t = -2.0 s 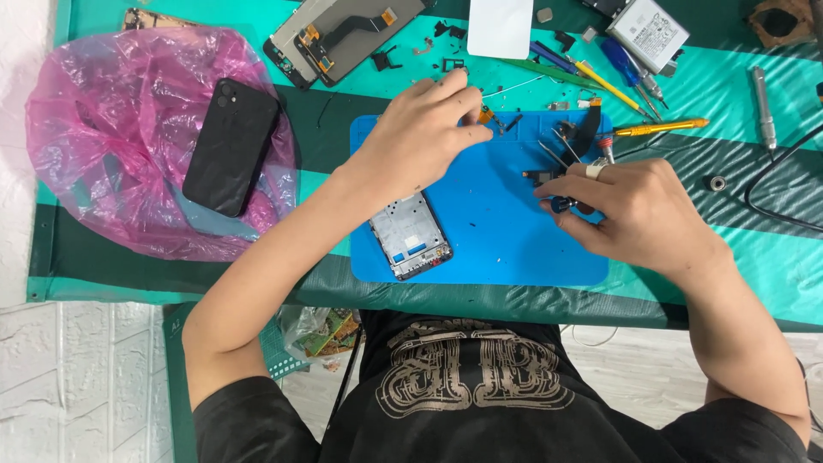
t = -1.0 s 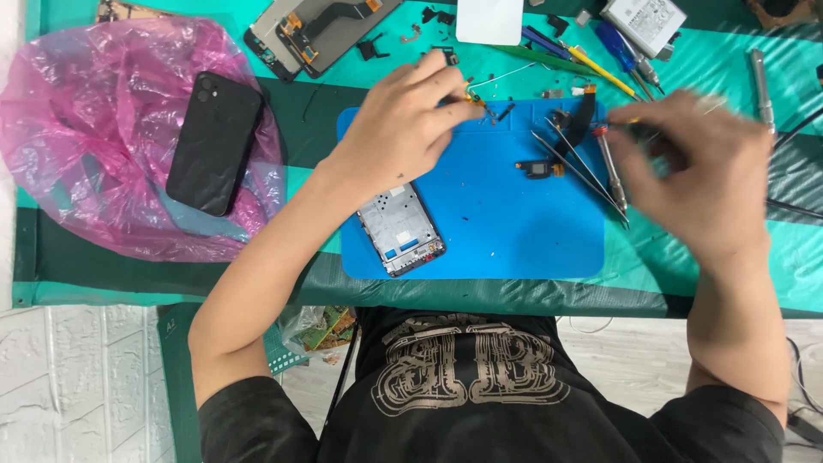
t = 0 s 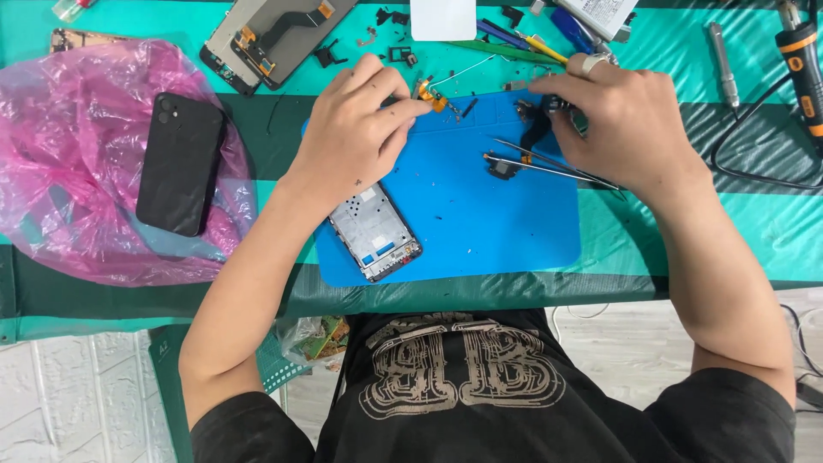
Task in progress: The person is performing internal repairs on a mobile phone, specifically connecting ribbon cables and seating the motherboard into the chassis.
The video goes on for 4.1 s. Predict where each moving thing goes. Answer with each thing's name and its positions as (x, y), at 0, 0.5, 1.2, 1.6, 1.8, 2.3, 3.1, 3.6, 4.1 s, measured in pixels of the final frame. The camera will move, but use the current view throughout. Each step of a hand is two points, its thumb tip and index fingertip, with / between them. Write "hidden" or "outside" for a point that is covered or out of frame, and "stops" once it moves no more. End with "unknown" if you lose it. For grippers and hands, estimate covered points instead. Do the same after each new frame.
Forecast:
open phone chassis: (372, 229) (372, 229) (372, 229) (372, 229) (361, 218) (367, 224) (406, 221) (408, 215) (401, 217)
black screwdriver: (553, 104) (590, 119) (566, 115) (543, 150) (536, 160) (537, 155) (537, 144) (521, 164) (509, 169)
metal tweezers: (553, 166) (553, 166) (553, 166) (523, 158) (531, 165) (534, 163) (537, 159) (518, 151) (518, 150)
black ribbon cable: (535, 127) (581, 126) (581, 127) hidden hidden hidden hidden hidden hidden
left hand: (410, 105)/(429, 103) (408, 106)/(425, 101) (383, 103)/(395, 93) (337, 149)/(331, 152) (360, 207)/(330, 148) (346, 214)/(330, 156) (386, 213)/(398, 145) (390, 210)/(401, 148) (391, 149)/(404, 147)
right hand: (562, 101)/(534, 83) (595, 126)/(583, 110) (556, 120)/(549, 93) (515, 160)/(523, 135) (517, 172)/(519, 146) (536, 160)/(526, 141) (520, 156)/(526, 124) (517, 162)/(518, 155) (496, 178)/(509, 157)

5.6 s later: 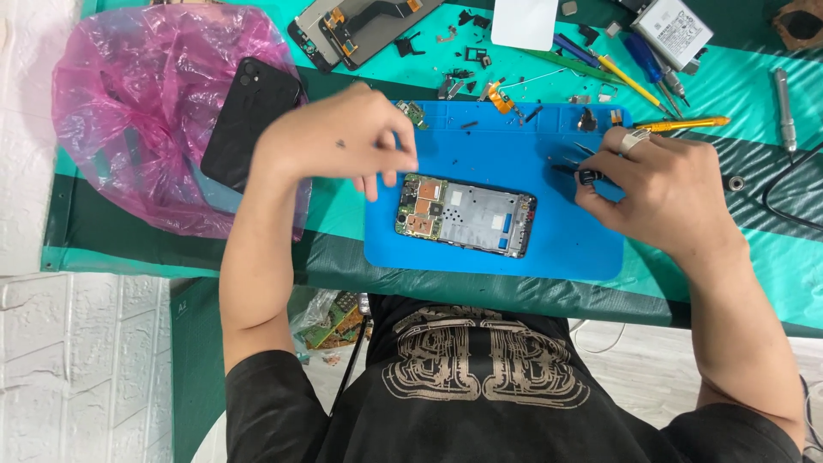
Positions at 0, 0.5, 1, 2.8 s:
small green circuit board: (411, 114) (412, 116) hidden (404, 64)
left hand: (414, 168)/(402, 179) (400, 110)/(410, 102) (403, 97)/(409, 94) (390, 54)/(408, 51)
right hand: (583, 169)/(591, 169) (566, 186)/(574, 176) stops

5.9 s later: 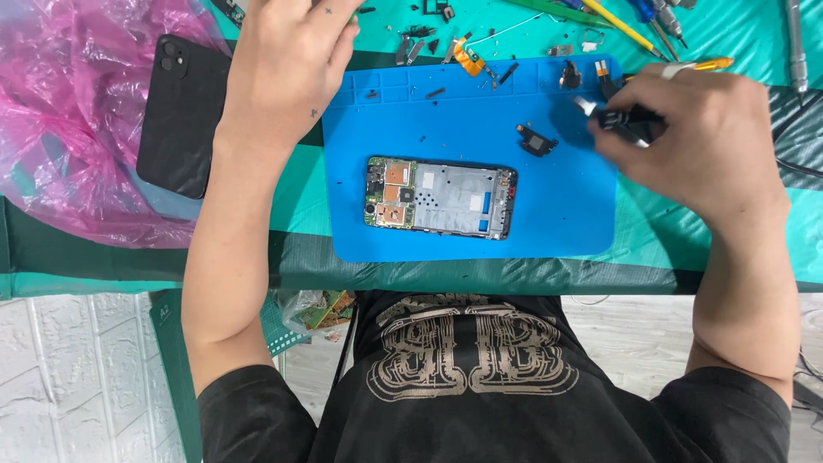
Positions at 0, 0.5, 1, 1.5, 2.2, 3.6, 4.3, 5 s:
small green circuit board: hidden hidden (423, 79) (481, 125) (517, 161) (569, 113) (569, 119) (529, 176)
black screwdriver: (622, 118) (687, 77) (654, 88) (599, 139) (583, 194) (660, 141) (653, 147) (626, 183)
metal tweezers: (604, 118) (673, 113) (642, 129) (617, 73) (625, 92) (618, 105) (613, 102) (618, 93)
right hand: (601, 120)/(615, 111) (662, 83)/(667, 45) (622, 89)/(645, 55) (577, 105)/(570, 98) (519, 182)/(531, 156) (567, 113)/(586, 115) (563, 120)/(582, 122) (532, 178)/(542, 169)

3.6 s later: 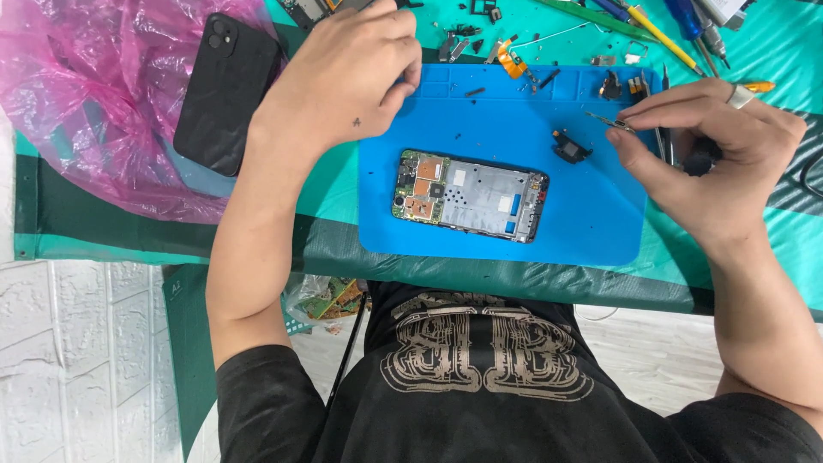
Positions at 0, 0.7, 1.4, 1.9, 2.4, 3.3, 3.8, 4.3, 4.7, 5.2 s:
small green circuit board: (610, 122) (609, 128) (566, 181) (568, 180) (570, 179) (568, 180) (577, 173) (577, 177) (578, 176) (644, 120)
black screwdriver: (701, 157) (693, 162) (665, 195) (660, 196) (660, 196) (651, 228) (637, 254) (634, 258) (634, 257) (690, 207)
metal tweezers: (661, 118) (656, 115) (666, 106) (673, 109) (675, 107) (676, 109) (679, 117) (680, 119) (682, 118) (680, 96)
left hand: (407, 75)/(399, 82) (400, 70)/(407, 75) (560, 170)/(577, 145) (560, 189)/(573, 170) (561, 183)/(575, 165) (564, 186)/(566, 176) (565, 201)/(575, 187) (566, 201)/(574, 187) (565, 192)/(571, 187) (517, 149)/(529, 139)
right hand: (607, 122)/(627, 125) (603, 129)/(623, 132) (569, 184)/(581, 175) (560, 189)/(575, 175) (561, 187)/(575, 176) (573, 185)/(578, 182) (595, 186)/(577, 188) (592, 192)/(578, 195) (586, 199)/(579, 192) (646, 133)/(640, 137)

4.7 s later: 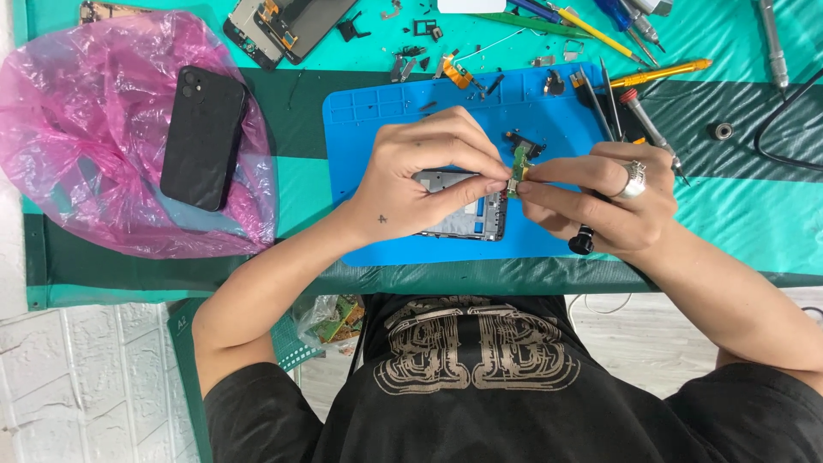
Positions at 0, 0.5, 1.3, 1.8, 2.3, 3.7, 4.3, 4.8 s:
small green circuit board: (517, 170) (571, 110) (557, 118) (553, 121) (543, 127) hidden hidden (484, 146)
black screwdriver: (583, 239) (626, 186) (613, 186) (608, 189) (599, 192) (519, 169) (520, 177) (531, 158)
metal tweezers: (602, 104) (598, 84) stops
left hand: (505, 186)/(508, 180) (474, 151)/(483, 141) (477, 146)/(478, 149) (475, 143)/(492, 142) (478, 134)/(481, 143) (462, 140)/(467, 140) (462, 140)/(467, 139) (464, 141)/(475, 133)
right hand: (531, 190)/(524, 185) (574, 122)/(572, 126) (565, 115)/(560, 132) (560, 118)/(555, 134) (558, 121)/(550, 142) (503, 134)/(484, 147) (521, 130)/(485, 150) (498, 134)/(485, 144)

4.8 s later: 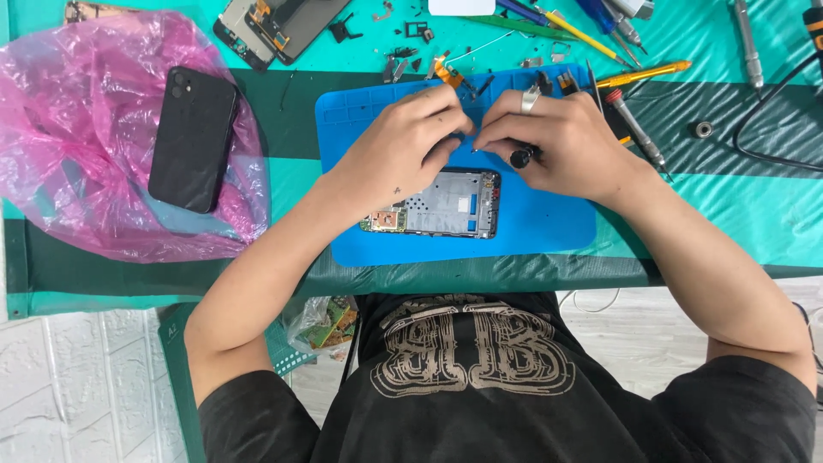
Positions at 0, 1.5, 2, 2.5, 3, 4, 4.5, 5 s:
small green circuit board: (477, 145) (498, 138) (499, 142) (497, 144) (496, 145) (493, 146) (490, 149) (489, 166)
black screwdriver: (523, 157) (585, 139) (586, 143) (584, 143) (582, 142) (581, 139) (578, 141) (569, 148)
left hand: (458, 141)/(469, 133) (491, 151)/(490, 140) (491, 157)/(491, 146) (492, 155)/(488, 152) (487, 152)/(487, 152) (488, 154)/(483, 153) (488, 151)/(482, 157) (485, 171)/(481, 163)
right hand: (491, 134)/(479, 143) (499, 146)/(506, 134) (500, 148)/(508, 137) (497, 149)/(506, 141) (496, 150)/(503, 142) (496, 153)/(502, 141) (494, 154)/(503, 142) (493, 168)/(495, 155)

